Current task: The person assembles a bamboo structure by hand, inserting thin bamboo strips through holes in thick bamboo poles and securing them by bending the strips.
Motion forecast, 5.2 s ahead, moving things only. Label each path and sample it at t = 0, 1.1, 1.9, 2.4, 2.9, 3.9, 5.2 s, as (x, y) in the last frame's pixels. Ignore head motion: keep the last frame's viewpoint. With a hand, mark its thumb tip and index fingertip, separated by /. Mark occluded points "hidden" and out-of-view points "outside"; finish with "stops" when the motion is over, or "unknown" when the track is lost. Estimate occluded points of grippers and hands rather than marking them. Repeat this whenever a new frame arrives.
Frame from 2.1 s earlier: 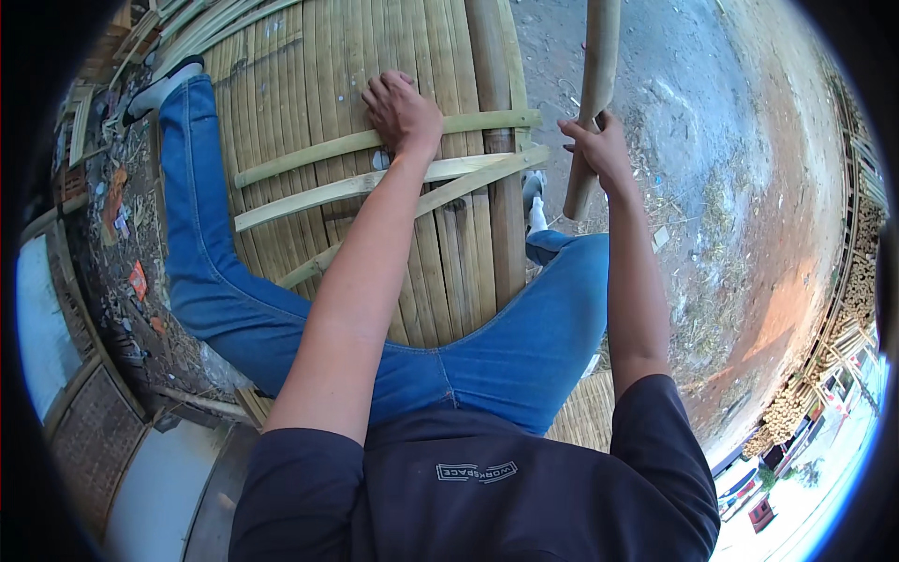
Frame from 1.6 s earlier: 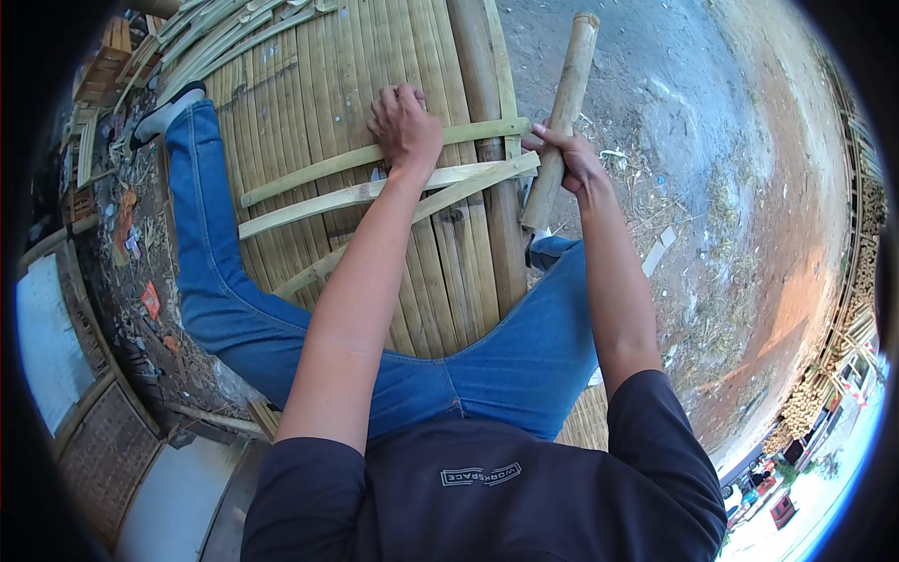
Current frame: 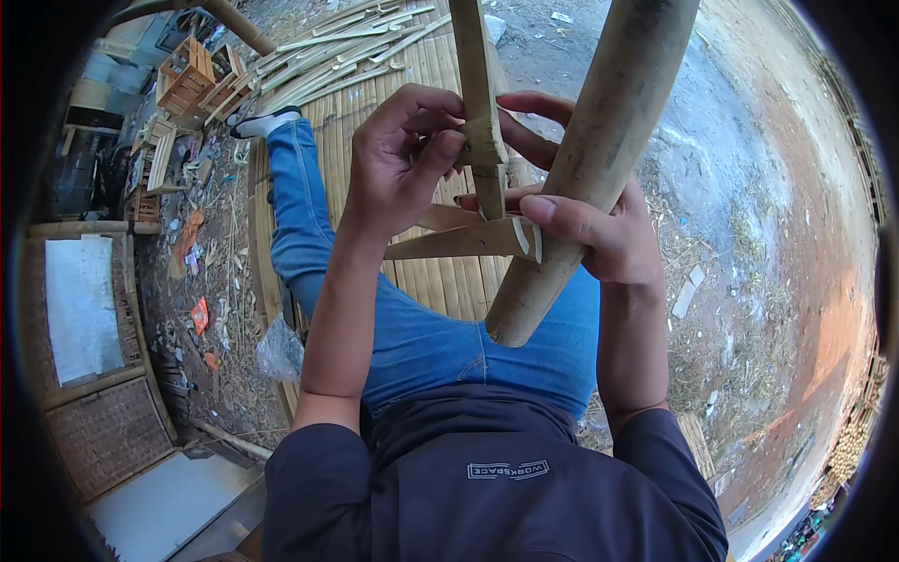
thick bamboo tube: (601, 155) (459, 252) (412, 253) (390, 256) (378, 260) (409, 241) (526, 190)
frame of joined bamboo strips: (482, 155) (333, 308) (322, 319) (311, 331) (302, 334) (312, 315) (369, 112)
left hand: (466, 134)/(462, 110) (305, 308)/(346, 250) (308, 324)/(336, 240) (277, 323)/(329, 258) (260, 336)/(294, 253) (275, 339)/(316, 273) (393, 107)/(326, 16)
right hand: (528, 204)/(517, 99) (370, 374)/(373, 202) (356, 394)/(324, 224) (361, 410)/(296, 256) (336, 407)/(307, 244) (355, 330)/(347, 246) (493, 251)/(492, 210)

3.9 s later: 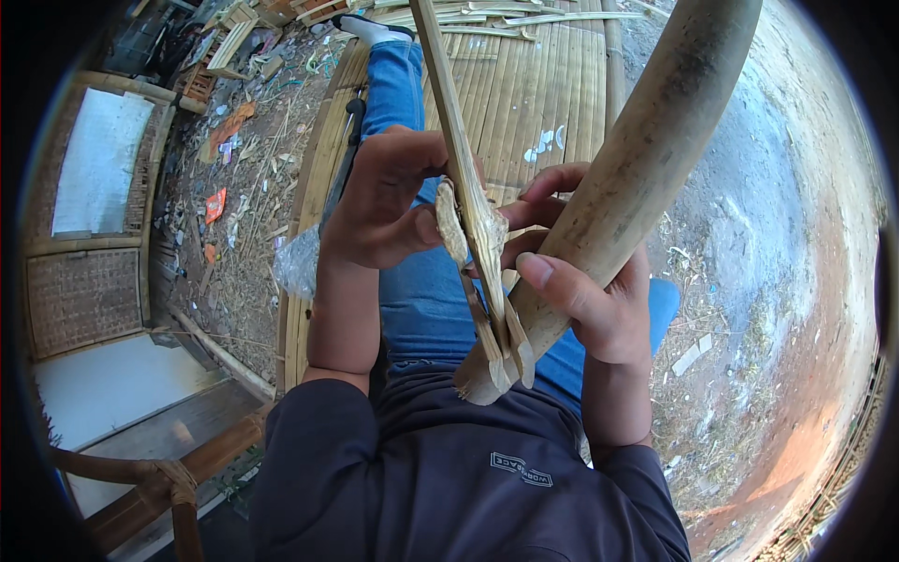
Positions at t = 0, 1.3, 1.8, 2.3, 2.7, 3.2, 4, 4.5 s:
thick bamboo tube: (625, 197) (640, 201) (647, 181) (646, 165) (664, 155) (660, 157) (660, 223) (642, 217)
frame of joined bamboo strips: (464, 225) (589, 62) (583, 61) (586, 60) (554, 58) (554, 55) (534, 46) (532, 43)
left hand: (415, 233)/(470, 182) (626, 73)/outside (621, 57)/outside (593, 34)/outside (535, 15)/(568, 11) (574, 17)/(570, 16) outside outside
right hand: (525, 260)/(533, 169) (591, 242)/(600, 204) (599, 201)/(596, 164) (597, 187)/(610, 153) (610, 175)/(622, 149) (603, 173)/(620, 157) (624, 243)/(629, 221) (617, 219)/(616, 206)

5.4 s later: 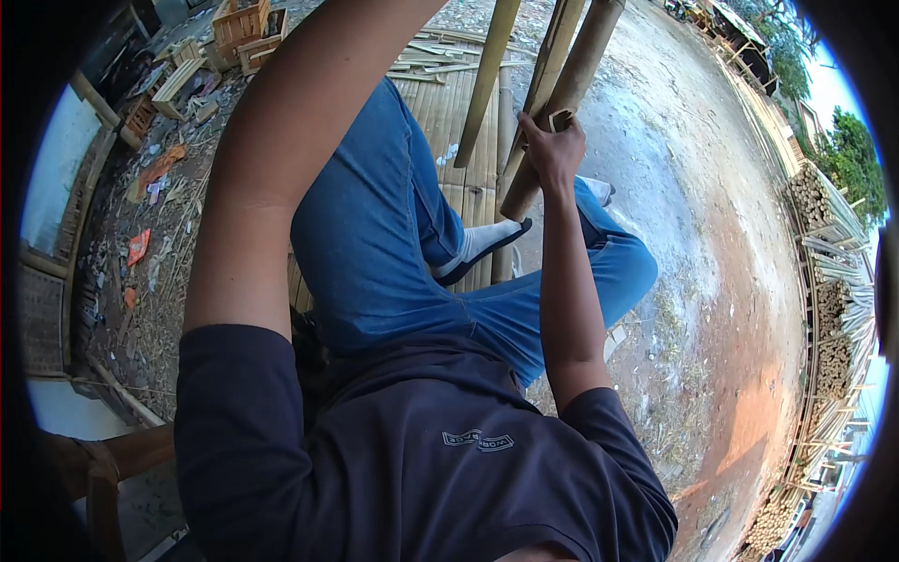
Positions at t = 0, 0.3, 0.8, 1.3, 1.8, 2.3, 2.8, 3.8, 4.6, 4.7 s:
thick bamboo tube: (565, 101) (559, 70) (519, 69) (515, 89) (513, 98) (495, 101) (488, 119) (485, 102) stops
frame of joined bamboo strips: (492, 56) (479, 21) outside (414, 11) (428, 16) (411, 14) (410, 26) (373, 38) (363, 42) (362, 43)
right hand: (521, 115)/(547, 117) (510, 77)/(533, 84) (491, 77)/(503, 84) (491, 100)/(498, 103) (492, 106)/(499, 109) (473, 109)/(484, 105) (469, 125)/(471, 121) stops

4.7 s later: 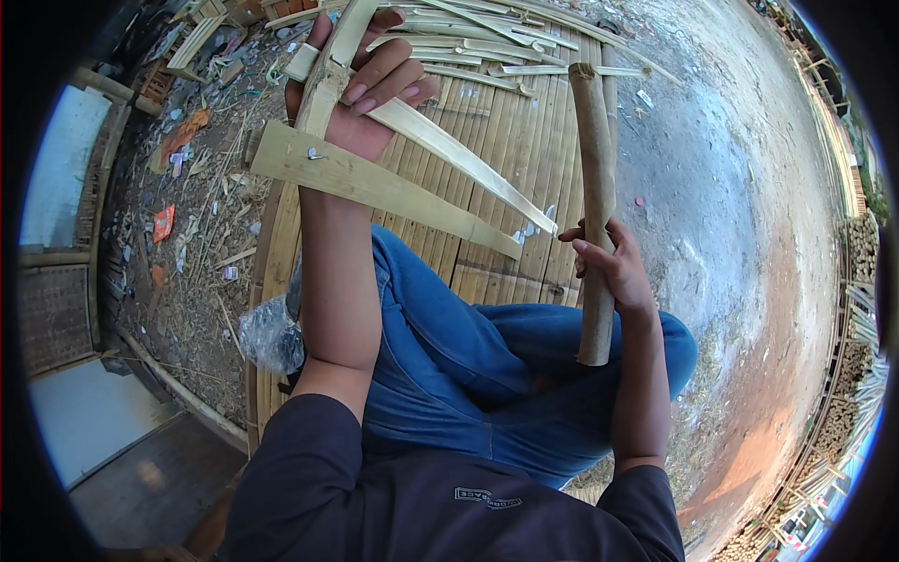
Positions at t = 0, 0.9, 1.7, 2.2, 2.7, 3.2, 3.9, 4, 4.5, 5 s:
thick bamboo tube: (598, 208) (598, 171) (598, 173) (595, 172) (590, 172) stops
frame of joined bamboo strips: (400, 121) (380, 127) (387, 121) (390, 119) (391, 118) (394, 117) (383, 119) (383, 121) (401, 129) (399, 134)
left hand: (331, 15)/(413, 9) (277, 33)/(409, 20) (286, 27)/(413, 7) (295, 23)/(415, 11) (296, 24)/(413, 14) (300, 22)/(415, 12) (291, 26)/(406, 7) (294, 29)/(402, 8) (315, 16)/(451, 24) (312, 14)/(456, 35)
right hand: (576, 243)/(577, 225) (574, 240)/(597, 215) (570, 236)/(596, 216) (570, 234)/(596, 218) (569, 234)/(594, 220) stops

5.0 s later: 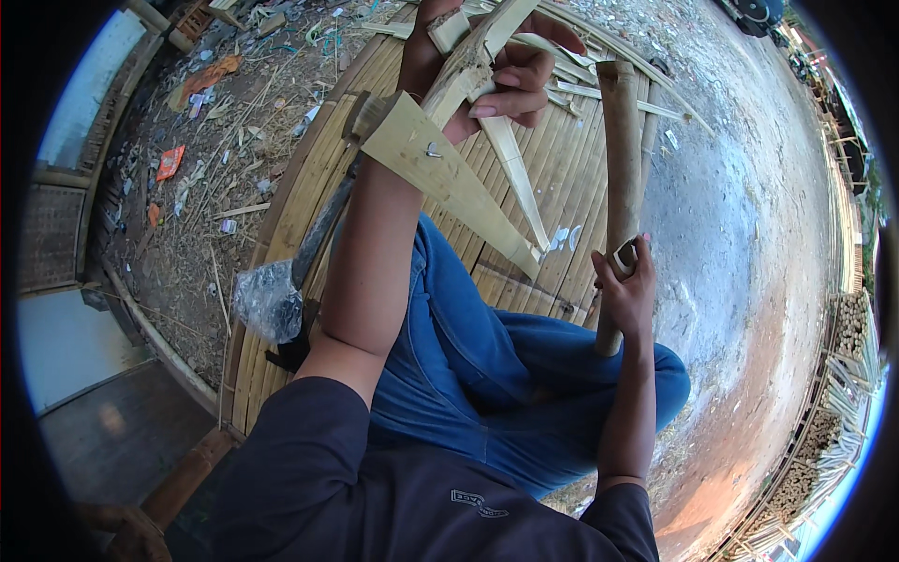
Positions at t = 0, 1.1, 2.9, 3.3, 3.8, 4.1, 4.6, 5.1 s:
thick bamboo tube: (624, 205) (621, 204) (616, 206) (615, 205) (614, 206) (620, 205) (629, 201) (654, 206)
frame of joined bamboo strips: (492, 124) (478, 114) (459, 97) (447, 107) (454, 103) (467, 114) (481, 91) (559, 49)
left hand: outside/(576, 48) outside/(551, 27) (350, 19)/(394, 46) (356, 11)/(408, 20) outside/(445, 3) outside/(454, 2) outside outside
right hand: (595, 255)/(617, 249) (594, 254)/(614, 243) (591, 253)/(611, 241) (590, 252)/(613, 240) (589, 253)/(610, 243) (592, 254)/(613, 243) (594, 253)/(619, 242) (614, 243)/(638, 238)

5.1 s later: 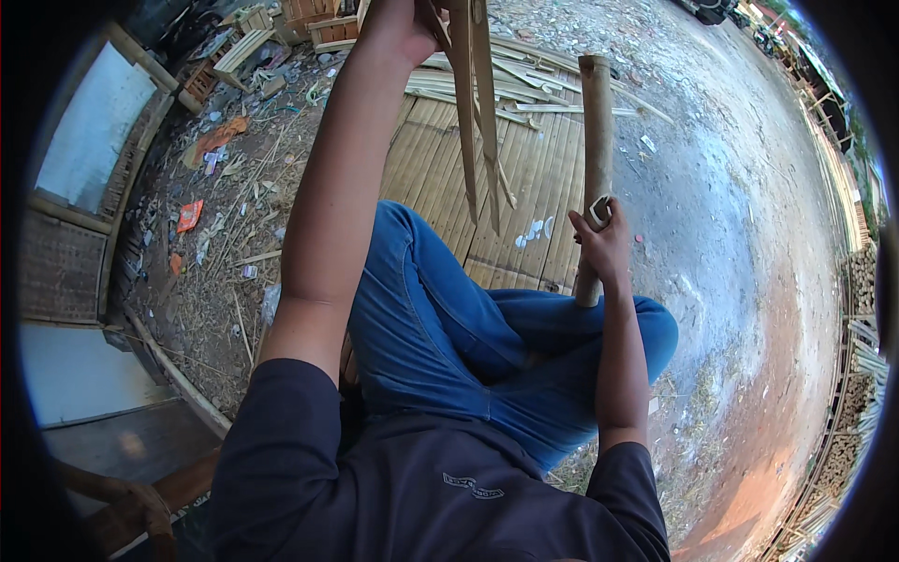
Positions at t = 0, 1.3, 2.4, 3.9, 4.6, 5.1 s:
thick bamboo tube: (598, 176) (704, 127) (754, 200) (591, 224) (571, 232) (586, 233)
frame of joined bamboo strips: (473, 70) (533, 138) (636, 195) (515, 213) (508, 218) (508, 221)
left hand: outside outside/(622, 67) (577, 263)/(564, 230) (431, 283)/(424, 264) (331, 222)/(322, 219) (492, 247)/(484, 213)
right hand: (571, 213)/(594, 208) (704, 128)/(668, 41) (758, 174)/(753, 136) (565, 230)/(567, 204) (554, 226)/(556, 212) (577, 217)/(572, 223)

